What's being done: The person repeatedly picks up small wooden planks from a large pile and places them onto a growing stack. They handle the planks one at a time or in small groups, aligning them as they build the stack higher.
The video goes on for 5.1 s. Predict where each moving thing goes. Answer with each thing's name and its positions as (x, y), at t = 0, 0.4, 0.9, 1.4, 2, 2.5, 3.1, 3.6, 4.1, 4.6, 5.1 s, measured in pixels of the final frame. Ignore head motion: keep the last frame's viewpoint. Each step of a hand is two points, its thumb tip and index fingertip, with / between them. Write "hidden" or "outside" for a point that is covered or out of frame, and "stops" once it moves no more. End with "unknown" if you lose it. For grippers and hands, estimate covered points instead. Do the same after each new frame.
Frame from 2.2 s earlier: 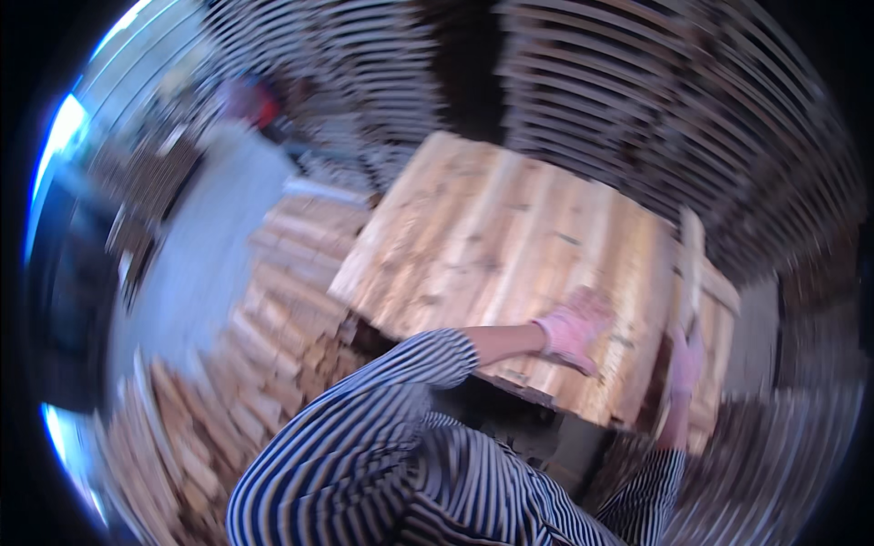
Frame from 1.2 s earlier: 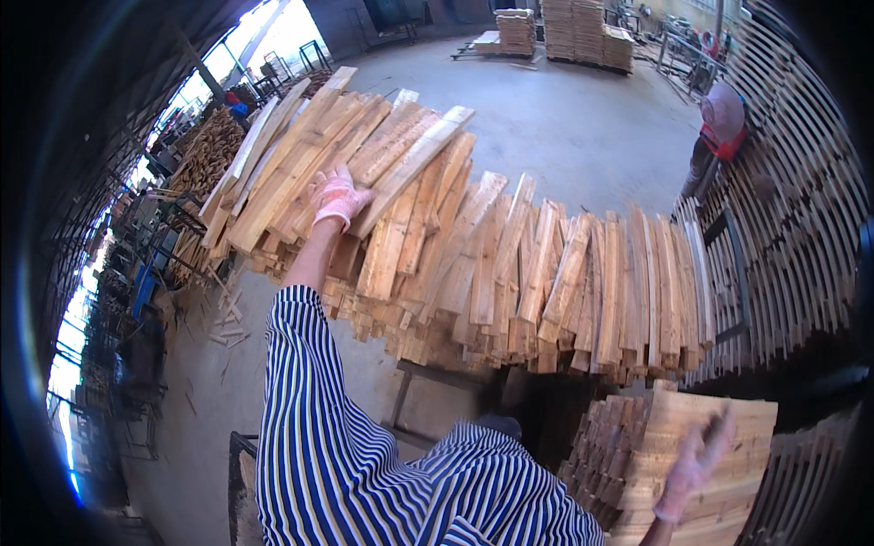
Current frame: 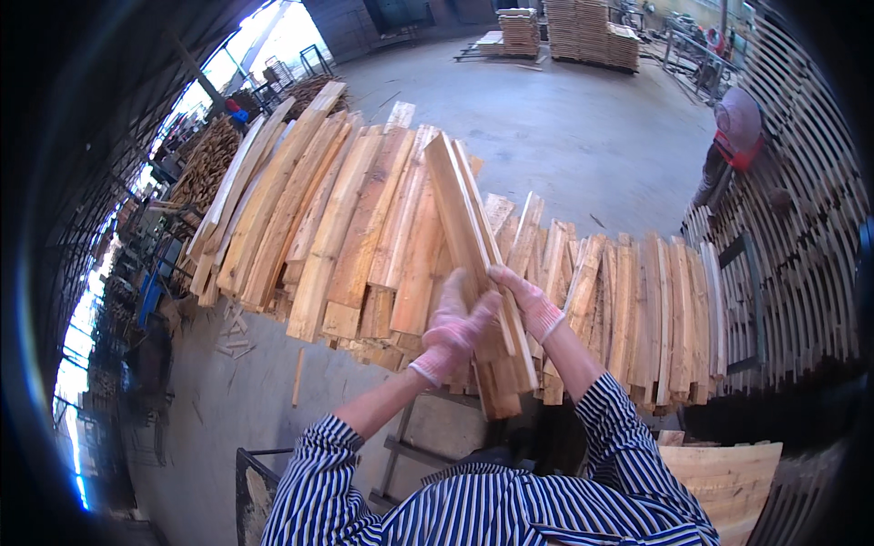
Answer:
bundle of wooden planks: (478, 273) (562, 290) hidden hidden outside outside outside outside hidden outside outside
left hand: (497, 297)/(455, 269) (561, 313)/(561, 299) unknown
right hand: (494, 270)/(485, 266) (572, 352)/(605, 294) unknown

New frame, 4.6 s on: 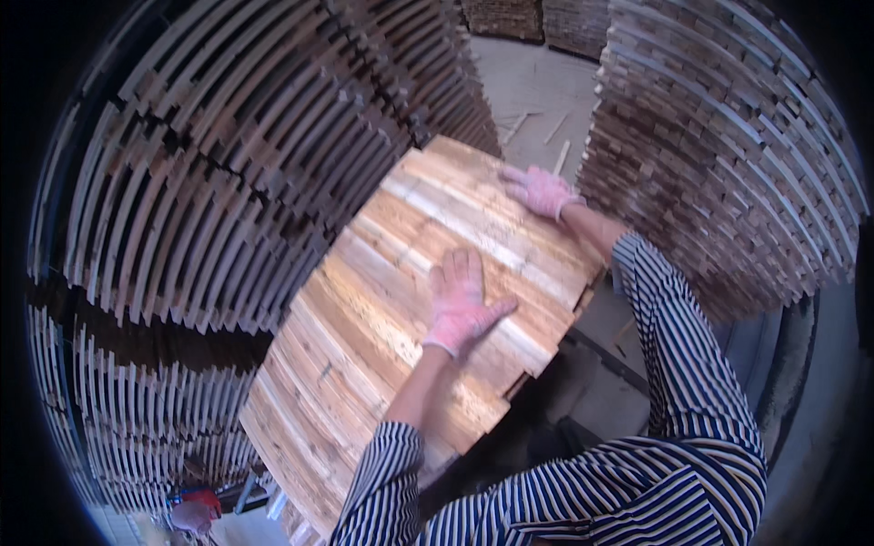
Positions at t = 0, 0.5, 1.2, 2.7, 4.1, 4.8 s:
bundle of wooden planks: (526, 202) (552, 206) (529, 179) hidden hidden (508, 201)
left hand: (509, 303)/(468, 249) (282, 476)/(277, 487) (291, 483)/(295, 479) (396, 515)/(399, 503) (235, 474)/(256, 451) (278, 450)/(292, 445)
right hand: (504, 190)/(500, 170) (521, 178)/(532, 168) (543, 156)/(557, 149) (469, 460)/(463, 445) (552, 346)/(558, 311) (584, 354)/(567, 352)

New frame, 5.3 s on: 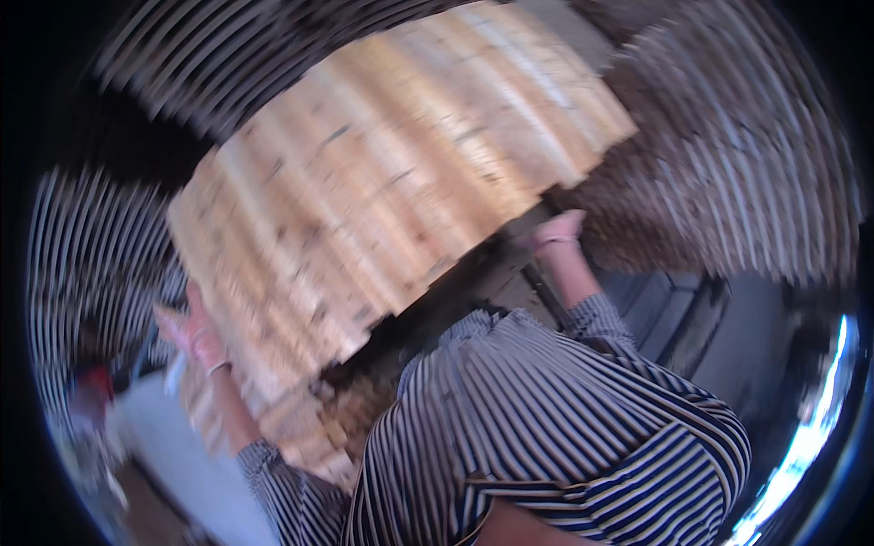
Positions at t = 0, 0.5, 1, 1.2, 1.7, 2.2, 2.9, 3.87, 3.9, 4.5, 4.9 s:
small bunch of wooden slats: hidden hidden outside outside outside outside outside (252, 510) (238, 502) (119, 298) (375, 50)
left hand: (196, 283)/(157, 307) (368, 315)/(361, 316) (334, 334)/(343, 330) (348, 436)/(360, 451) outside outside outside (316, 502)/(294, 513) (306, 503)/(283, 508) (200, 291)/(166, 262) (179, 212)/(157, 191)
right hand: (586, 210)/(552, 216) (606, 155)/(589, 164) (499, 154)/(501, 153) (443, 225)/(445, 217) (346, 433)/(340, 423) (371, 534)/(373, 526) outside/(350, 542) (313, 517)/(248, 492) (310, 516)/(237, 489) (221, 315)/(162, 220) (430, 75)/(378, 31)

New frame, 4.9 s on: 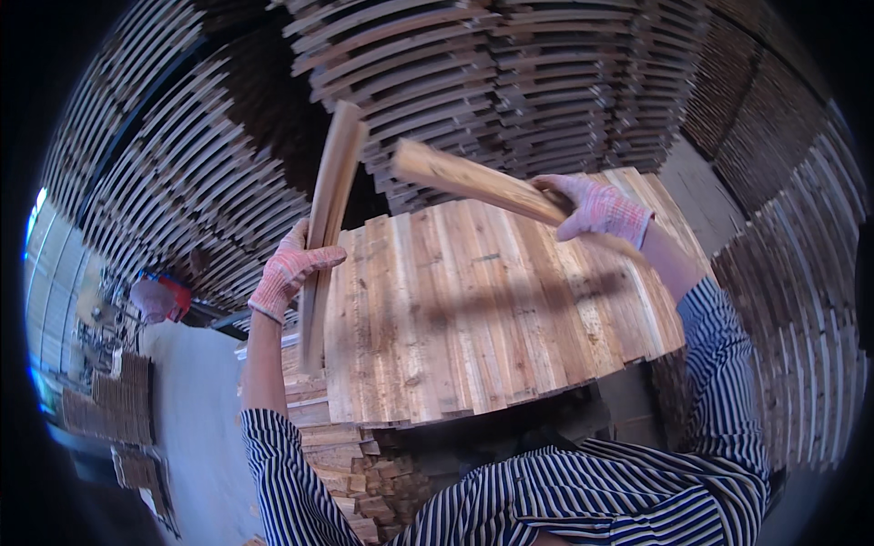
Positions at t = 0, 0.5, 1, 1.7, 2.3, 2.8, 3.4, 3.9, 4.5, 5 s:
small bunch of wooden slats: (526, 201) (591, 190) (581, 189) stops
tan wooden slat: (325, 239) (418, 221) (414, 223) stops
light wooden slat: hidden hidden hidden (399, 411) (356, 419) (356, 419) (440, 378) (441, 344) (440, 349) (387, 344)
long pale wooden plank: hidden hidden hidden hidden outside (245, 504) (487, 317) (622, 332) (619, 342) hidden
left hand: (345, 255)/(330, 227) (423, 244)/(411, 211) (428, 239)/(414, 209) (453, 402)/(429, 362) outside (340, 472)/(314, 491) (457, 401)/(445, 357) (442, 367)/(439, 318) (464, 351)/(428, 313) outside
right hand: (560, 236)/(531, 184) (603, 197)/(580, 176) (585, 189)/(566, 176) (524, 379)/(495, 358) (412, 453)/(367, 446) (251, 492)/(230, 452) (580, 342)/(553, 279) (646, 342)/(625, 309) (616, 344)/(590, 296) (421, 492)/(374, 474)

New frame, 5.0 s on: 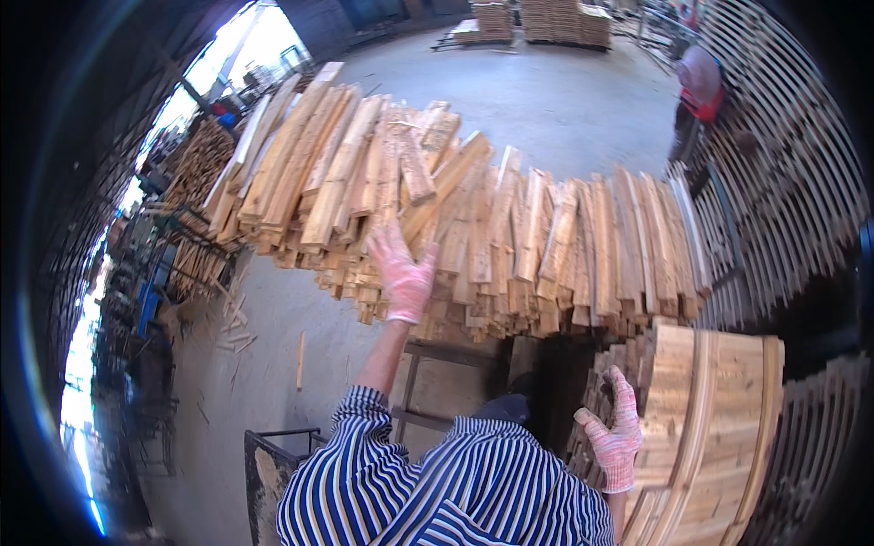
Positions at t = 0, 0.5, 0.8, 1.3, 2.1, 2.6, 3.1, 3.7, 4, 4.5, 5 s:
thick bundle of wooden planks: (371, 171) (362, 163) (362, 169) (372, 167) (431, 180) (512, 227) (684, 232) hidden (818, 442) (736, 503) (693, 510)
left hand: (437, 246)/(391, 219) (344, 200)/(313, 210) (333, 203)/(312, 220) (370, 187)/(339, 204) (398, 184)/(419, 193) (482, 234)/(492, 239) (644, 235)/(631, 201) (821, 382)/(844, 359) (797, 439)/(818, 420) (768, 495)/(764, 478) (749, 409)/(739, 401)
right hand: (579, 415)/(612, 371) (480, 233)/(494, 193) (408, 169)/(433, 150) (391, 168)/(390, 182) (464, 178)/(450, 192) (531, 249)/(533, 237) (704, 286)/(711, 243) (808, 420)/(847, 398) (762, 444)/(793, 443) (762, 501)/(755, 520) (716, 504)/(718, 530)

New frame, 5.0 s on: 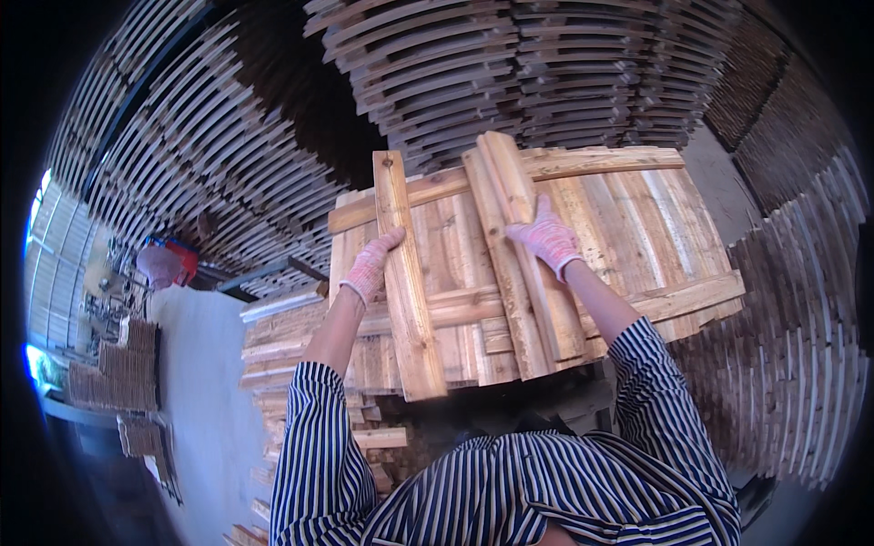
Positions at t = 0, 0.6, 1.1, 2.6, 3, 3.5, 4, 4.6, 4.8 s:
thick bundle of wooden planks: (522, 257) (467, 270) (421, 278) (410, 285) (384, 289) stops
knotty wooden plank: (407, 276) (364, 299) (362, 285) (346, 294) stops
left hand: (404, 236)/(404, 243) (374, 266)/(350, 252) (367, 258)/(348, 239) (355, 250)/(367, 258) (318, 261)/(314, 264) (387, 457)/(396, 465) (349, 459)/(358, 478) (345, 457)/(349, 473) (346, 451)/(347, 461)
right hand: (511, 230)/(545, 198) (446, 251)/(463, 224) (418, 251)/(440, 232) (487, 240)/(503, 217) (484, 240)/(504, 211) (382, 406)/(360, 381) (388, 446)/(372, 418) (339, 444)/(331, 419) (341, 445)/(347, 431)

